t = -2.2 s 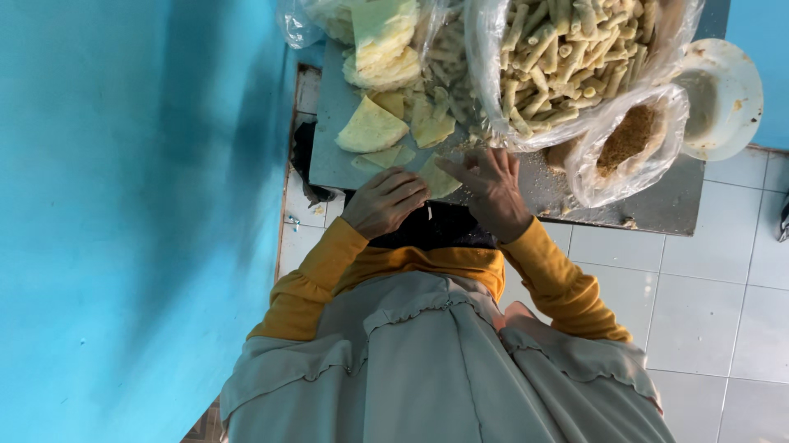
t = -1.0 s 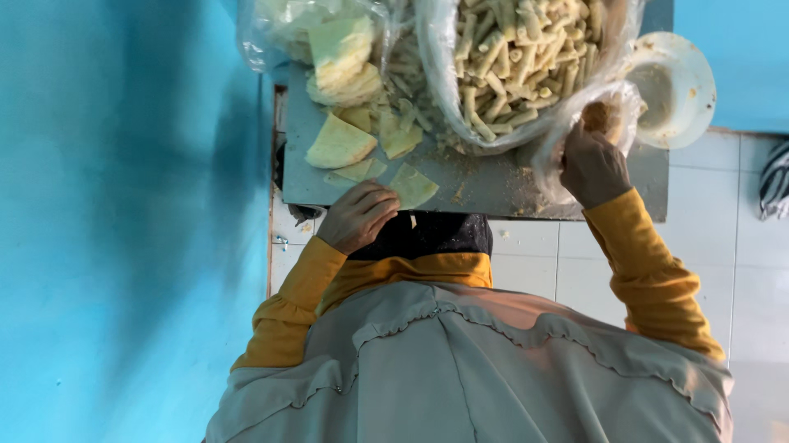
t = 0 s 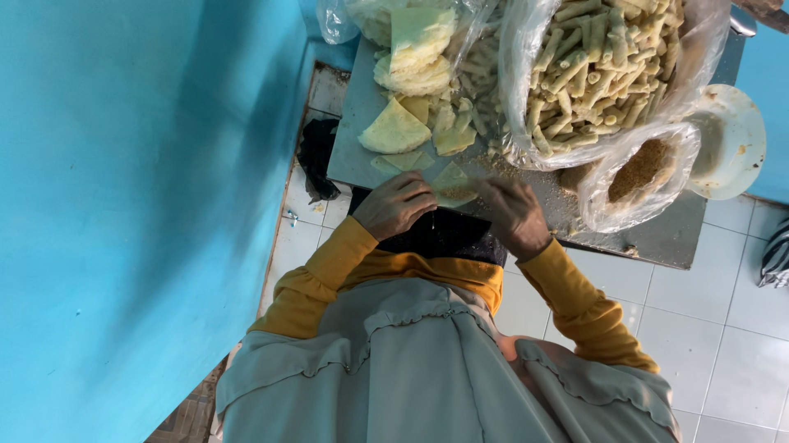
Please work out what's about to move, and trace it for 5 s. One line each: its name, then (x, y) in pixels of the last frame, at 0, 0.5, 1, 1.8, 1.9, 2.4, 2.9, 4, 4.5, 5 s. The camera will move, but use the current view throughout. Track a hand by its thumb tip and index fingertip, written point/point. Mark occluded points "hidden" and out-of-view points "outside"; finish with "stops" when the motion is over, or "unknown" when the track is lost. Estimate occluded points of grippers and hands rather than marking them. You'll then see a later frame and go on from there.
pale yellow triangular pastry wrapper: (403, 161) (403, 161) (403, 161) (403, 161) (403, 161) (403, 161) (403, 161) (403, 161) (412, 161) (446, 182)
left hand: (435, 209)/(433, 203) (433, 205)/(434, 203) (439, 205)/(441, 196) (445, 199)/(449, 191) (446, 195)/(446, 189) (441, 192)/(444, 183) (439, 194)/(441, 183) (438, 212)/(440, 189) (390, 171)/(396, 155) (425, 182)/(423, 180)
right hand: (490, 194)/(469, 175) (490, 183)/(466, 162) (483, 187)/(487, 167) (458, 198)/(465, 151) (461, 190)/(462, 131) (459, 189)/(464, 140) (460, 198)/(461, 156) (460, 207)/(465, 176) (455, 176)/(468, 132) (475, 177)/(496, 130)

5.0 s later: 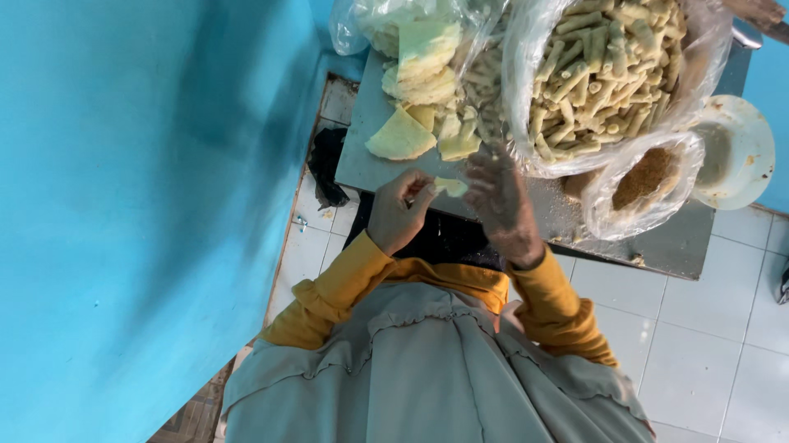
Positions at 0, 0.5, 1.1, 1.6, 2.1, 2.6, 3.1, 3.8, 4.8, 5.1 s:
left hand: (431, 189)/(429, 187) (444, 186)/(443, 176) (430, 218)/(434, 207) (431, 217)/(433, 207) (430, 217)/(434, 205) (430, 217)/(435, 206) (437, 215)/(441, 207) (431, 217)/(434, 208) (434, 203)/(423, 196) (435, 202)/(425, 199)
right hand: (480, 184)/(501, 138) (480, 195)/(496, 155) (635, 262)/(623, 245) (624, 257)/(608, 240) (598, 267)/(586, 244) (600, 270)/(586, 249) (476, 200)/(455, 169) (627, 194)/(619, 177) (466, 194)/(476, 177) (491, 208)/(477, 185)

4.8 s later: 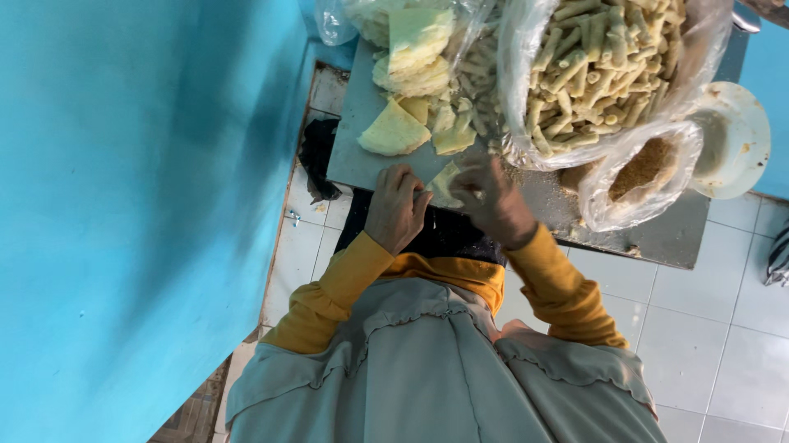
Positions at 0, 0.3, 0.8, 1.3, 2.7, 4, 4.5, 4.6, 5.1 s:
pale yellow triangular pastry wrapper: (445, 186) (450, 185) (456, 186) (454, 185) (452, 168) (448, 177) hidden hidden hidden
pale yellow triangular pastry wrapper: hidden hidden hidden hidden hidden hidden hidden (388, 132) (458, 110)
left hand: (428, 196)/(417, 189) (430, 195)/(420, 192) (436, 196)/(437, 188) (443, 202)/(450, 192) (438, 183)/(441, 172) (413, 165)/(404, 129) (379, 136)/(368, 109) (375, 138)/(367, 111) (394, 133)/(376, 110)
right hand: (461, 187)/(471, 169) (486, 200)/(473, 177) (485, 193)/(481, 161) (459, 209)/(460, 171) (462, 177)/(466, 147) (463, 184)/(458, 149) (441, 143)/(437, 110) (405, 142)/(397, 106) (490, 104)/(505, 75)

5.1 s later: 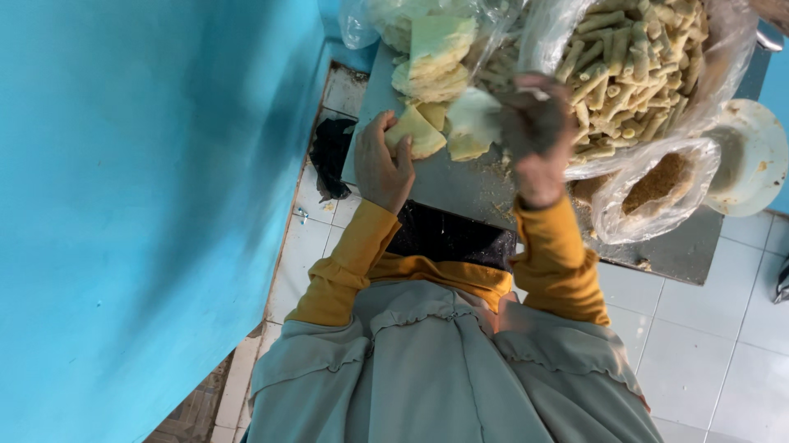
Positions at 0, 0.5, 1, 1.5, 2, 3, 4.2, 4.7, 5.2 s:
pale yellow triangular pastry wrapper: (473, 117) (462, 193) (462, 191) (465, 191) (463, 191) (461, 193) (467, 192) (468, 190) (468, 184)
left hand: (408, 137)/(391, 113) (447, 220)/(446, 205) (443, 217)/(445, 202) (446, 218)/(443, 207) (450, 218)/(446, 207) (442, 200)/(435, 187) (448, 205)/(450, 196) (452, 212)/(464, 198) (456, 206)/(463, 191)
right hand: (506, 113)/(523, 84) (686, 215)/(654, 192) (673, 203)/(691, 177) (549, 203)/(533, 194) (482, 192)/(478, 163) (620, 184)/(650, 157) (497, 197)/(498, 169) (483, 204)/(480, 174) (474, 194)/(478, 148)

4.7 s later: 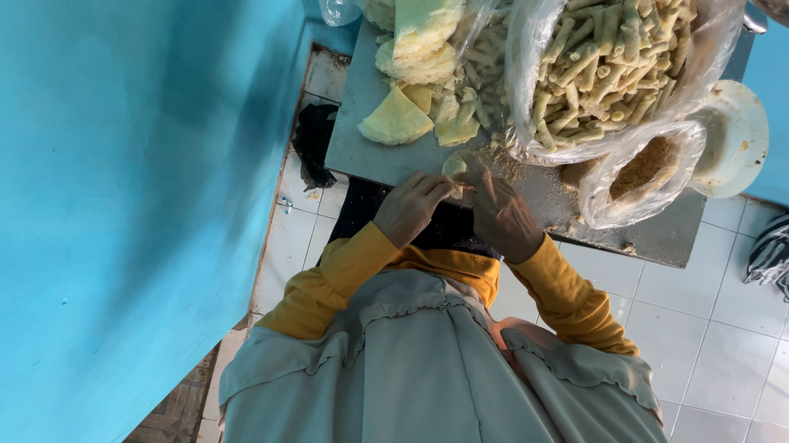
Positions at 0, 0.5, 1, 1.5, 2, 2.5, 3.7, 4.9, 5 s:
pale yellow triangular pastry wrapper: (456, 176) (456, 170) (456, 162) (455, 159) (457, 163) (453, 179) hidden hidden hidden
pale yellow triangular pastry wrapper: hidden hidden hidden hidden hidden hidden (385, 123) (449, 174) (449, 173)
left hand: (440, 198)/(452, 184) (444, 193)/(450, 178) (447, 174)/(445, 166) (443, 165)/(446, 159) (443, 177)/(443, 168) (455, 183)/(451, 150) (364, 126)/(360, 101) (434, 200)/(431, 189) (434, 201)/(429, 190)
right hand: (470, 190)/(468, 159) (461, 180)/(466, 133) (460, 169)/(468, 118) (460, 167)/(472, 118) (464, 172)/(470, 128) (467, 190)/(465, 149) (403, 129)/(395, 90) (680, 218)/(689, 184) (717, 219)/(716, 171)

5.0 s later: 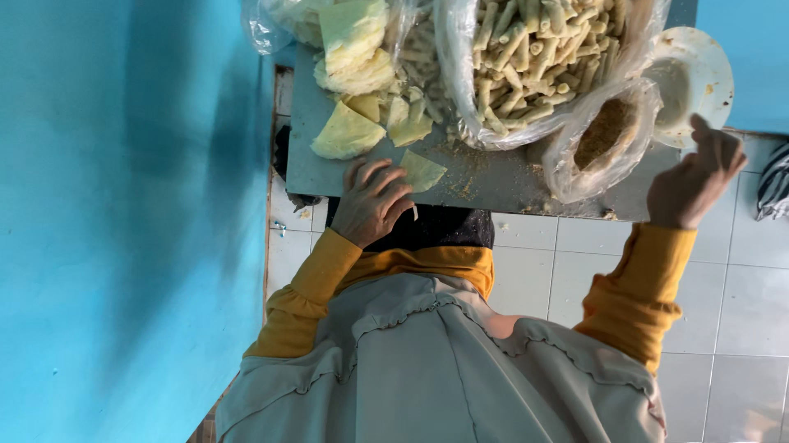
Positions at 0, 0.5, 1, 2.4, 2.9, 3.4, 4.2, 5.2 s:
left hand: (412, 201)/(405, 191) (410, 204)/(406, 189) (414, 205)/(407, 196) (410, 182)/(401, 179) (407, 178)/(396, 172) (400, 178)/(392, 171) (399, 183)/(393, 171) (410, 190)/(415, 175)
right hand: (697, 166)/(687, 119) (650, 140)/(649, 115) (545, 159)/(558, 120) (440, 169)/(422, 142) (439, 168)/(426, 152) (569, 167)/(557, 149) (554, 143)/(585, 119) (456, 172)/(448, 139)

